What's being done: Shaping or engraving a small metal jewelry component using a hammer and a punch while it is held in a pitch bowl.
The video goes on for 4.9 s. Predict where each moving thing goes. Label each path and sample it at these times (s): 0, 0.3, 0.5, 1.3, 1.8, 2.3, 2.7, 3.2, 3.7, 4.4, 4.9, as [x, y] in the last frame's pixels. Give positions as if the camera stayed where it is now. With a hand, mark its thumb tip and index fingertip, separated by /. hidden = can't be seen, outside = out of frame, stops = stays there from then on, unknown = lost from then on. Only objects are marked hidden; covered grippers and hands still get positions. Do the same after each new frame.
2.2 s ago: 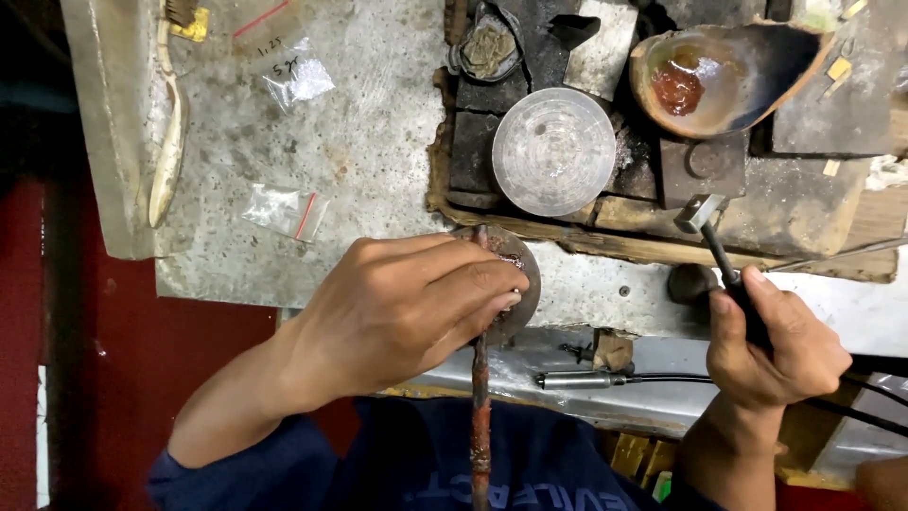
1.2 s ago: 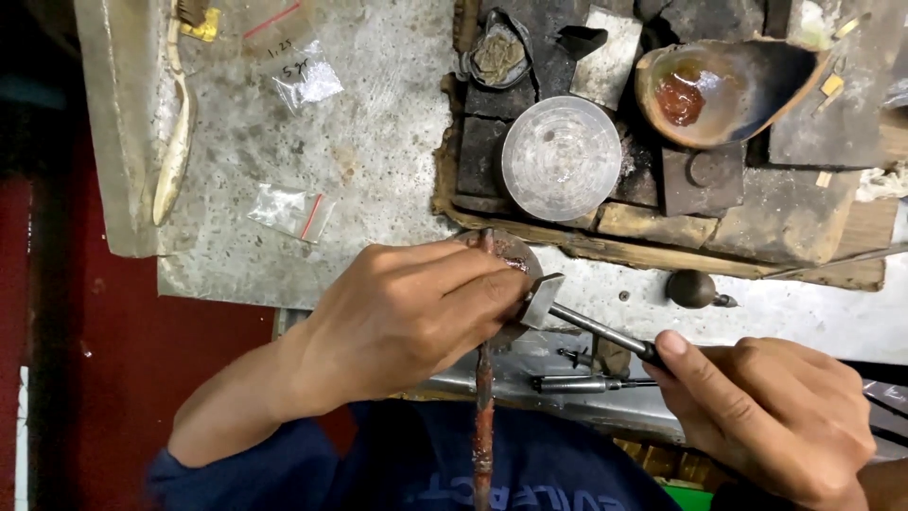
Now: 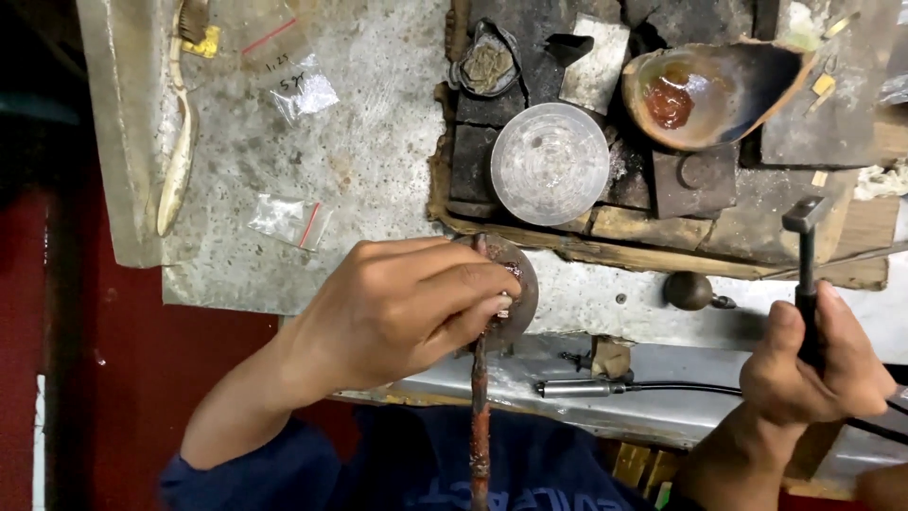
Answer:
small hammer with black handle: [806, 287] [780, 274] stops
short dark metal punch: [504, 294] [454, 91] [483, 44] [567, 165] [566, 170] [569, 168] [569, 166] [569, 167] [570, 167] [523, 314] [522, 304]
left hand: [500, 297]/[504, 291] [456, 101]/[454, 82] [481, 48]/[482, 31] [565, 167]/[577, 160] [564, 172]/[577, 161] [567, 172]/[577, 161] [568, 170]/[578, 159] [569, 170]/[578, 159] [568, 168]/[577, 161] [519, 314]/[528, 301] [518, 305]/[523, 295]
right hand: [791, 306]/[826, 292] [771, 290]/[800, 279] [768, 287]/[796, 276] stops

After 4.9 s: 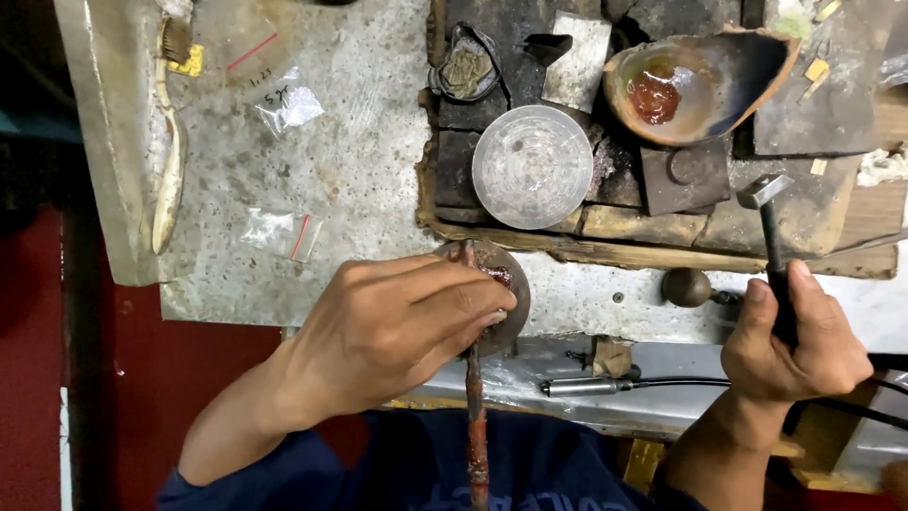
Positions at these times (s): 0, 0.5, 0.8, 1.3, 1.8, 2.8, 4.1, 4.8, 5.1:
small hammer with black handle: [776, 265] [775, 264] [775, 263] [774, 263] [698, 349] [624, 361] [778, 273] [765, 263] [763, 259]
short dark metal punch: [502, 311] [504, 311] [504, 310] [504, 309] [511, 308] hidden hidden [404, 362] [309, 267]
left hand: [498, 312]/[502, 302] [495, 311]/[503, 302] [498, 312]/[503, 304] [495, 312]/[503, 304] [493, 315]/[503, 305] [484, 310]/[494, 303] [439, 424]/[454, 427] [396, 389]/[418, 361] [300, 284]/[289, 272]
right hand: [763, 283]/[798, 268] [763, 283]/[796, 267] [763, 282]/[796, 267] [763, 283]/[796, 268] [698, 361]/[722, 336] [651, 370]/[648, 342] [766, 293]/[801, 278] [757, 281]/[788, 270] [755, 277]/[788, 262]

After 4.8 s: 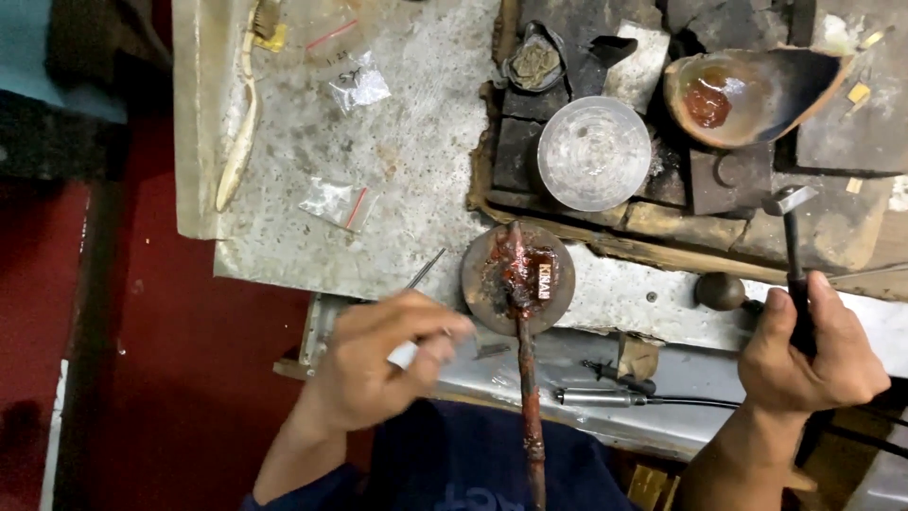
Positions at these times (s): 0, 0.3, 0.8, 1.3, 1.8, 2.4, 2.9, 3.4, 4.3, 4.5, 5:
small hammer with black handle: [796, 273] [795, 267] [788, 269] [785, 270] [788, 270] [776, 271] [783, 269] [822, 289] [589, 415] [597, 397] [670, 379]
short dark metal punch: [443, 334] [353, 240] [359, 254] stops
long shiny steel punch: [423, 271] [423, 271] [417, 270] [415, 286] [412, 303] [401, 277] [476, 271] [430, 346] [449, 342] [453, 341] [498, 270]
left hand: [446, 345]/[465, 324] [352, 248]/[345, 233] [423, 304]/[413, 281] [389, 305]/[407, 280] [410, 302]/[416, 290] [378, 276]/[390, 272] [485, 274]/[487, 258] [452, 342]/[454, 324] [539, 419]/[557, 399] [469, 347]/[483, 330] [510, 273]/[517, 251]
right hand: [787, 289]/[818, 280] [787, 284]/[819, 272] [778, 284]/[811, 274] [776, 283]/[808, 274] [779, 284]/[813, 274] [767, 280]/[796, 273] [777, 282]/[806, 272] [803, 307]/[831, 297] [548, 416]/[543, 410] [533, 426]/[580, 427] [658, 399]/[642, 359]

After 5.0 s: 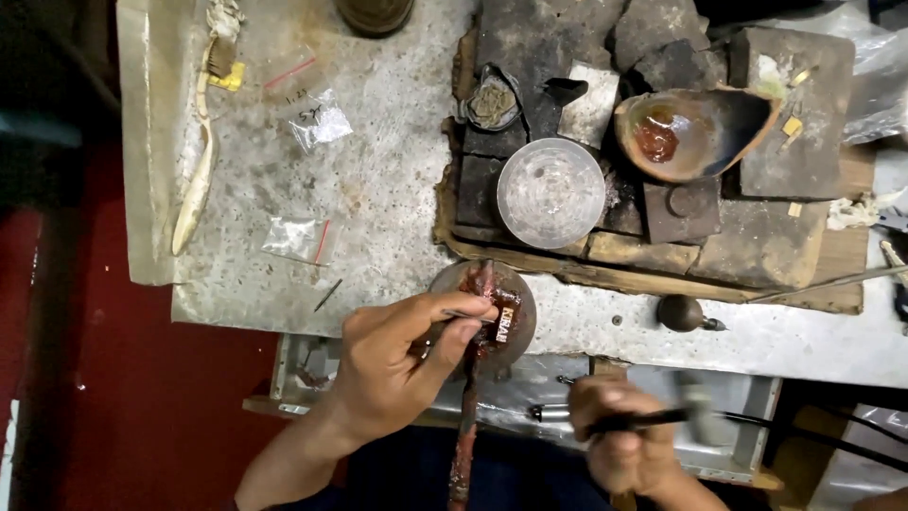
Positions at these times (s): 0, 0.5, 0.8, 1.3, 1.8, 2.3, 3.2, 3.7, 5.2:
small hammer with black handle: [636, 420] [742, 387] [734, 380] [702, 375] [631, 333] [564, 342] [628, 369] [649, 393] [709, 339]
long shiny steel punch: [465, 314] [467, 310] [465, 311] [464, 313] [465, 311] hidden hidden hidden [488, 439]
left hand: [473, 328]/[481, 302] [470, 325]/[481, 297] [464, 323]/[481, 301] [464, 326]/[481, 303] [467, 324]/[478, 298] [474, 332]/[485, 319] [472, 337]/[493, 323] [453, 331]/[504, 325] [488, 443]/[504, 433]
right hand: [625, 440]/[608, 400] [737, 386]/[742, 357] [729, 379]/[736, 350] [726, 389]/[729, 337] [678, 369]/[661, 292] [626, 422]/[581, 299] [652, 402]/[662, 331] [672, 423]/[675, 352] [723, 352]/[698, 353]

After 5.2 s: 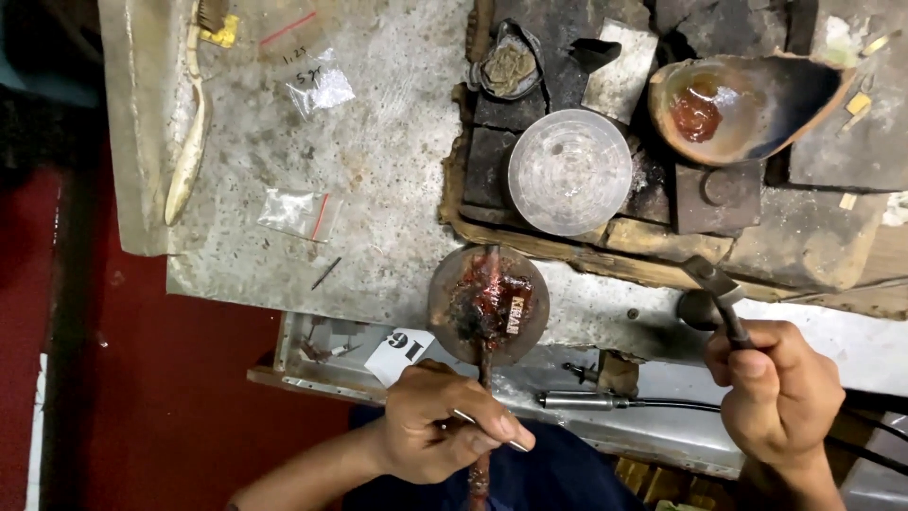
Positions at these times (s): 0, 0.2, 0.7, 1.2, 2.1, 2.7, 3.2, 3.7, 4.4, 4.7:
small hammer with black handle: [738, 334] [728, 335] [778, 341] [764, 363] [737, 363] [722, 363] [673, 348] [693, 351] [699, 377] [695, 372]
long shiny steel punch: [490, 430] [498, 435] [472, 308] [565, 271] [566, 270] [569, 272] [572, 285] [575, 299] [553, 315] [549, 318]
left hand: [488, 435]/[507, 425] [499, 439]/[512, 428] [481, 316]/[500, 305] [556, 282]/[487, 295] [554, 279]/[485, 298] [554, 280]/[484, 300] [538, 285]/[520, 332] [556, 307]/[505, 322] [534, 306]/[506, 320] [529, 317]/[501, 323]
right hand: [753, 350]/[723, 348] [743, 350]/[722, 346] [788, 357]/[764, 356] [770, 376]/[748, 369] [745, 376]/[728, 372] [730, 377]/[713, 366] [676, 373]/[667, 339] [703, 363]/[700, 329] [716, 403]/[715, 342] [713, 401]/[708, 334]

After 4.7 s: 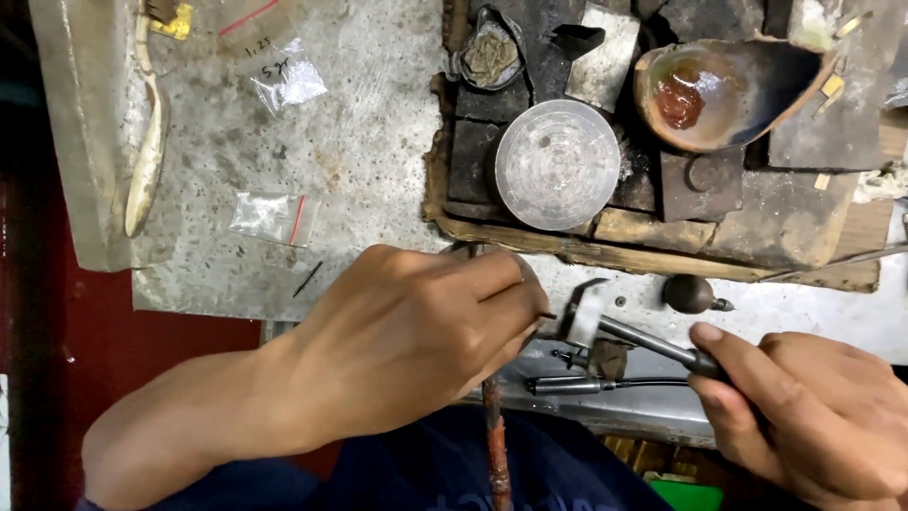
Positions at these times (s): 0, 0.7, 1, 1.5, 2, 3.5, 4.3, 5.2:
small hammer with black handle: [691, 359] [758, 327] [743, 326] [679, 270] [662, 319] [751, 346] [695, 295] [679, 387]
long shiny steel punch: [546, 315] [509, 271] [510, 269] [512, 263] hidden [501, 271] [506, 266] [517, 319]
left hand: [525, 315]/[498, 323] [503, 275]/[501, 293] [506, 277]/[507, 287] [518, 276]/[512, 287] [514, 296]/[473, 321] [501, 283]/[504, 283] [513, 277]/[499, 288] [514, 321]/[517, 312]
right hand: [709, 387]/[703, 321] [773, 347]/[770, 307] [754, 345]/[758, 301] [719, 309]/[687, 241] [694, 354]/[682, 277] [772, 386]/[766, 319] [719, 337]/[715, 269] [693, 419]/[707, 347]

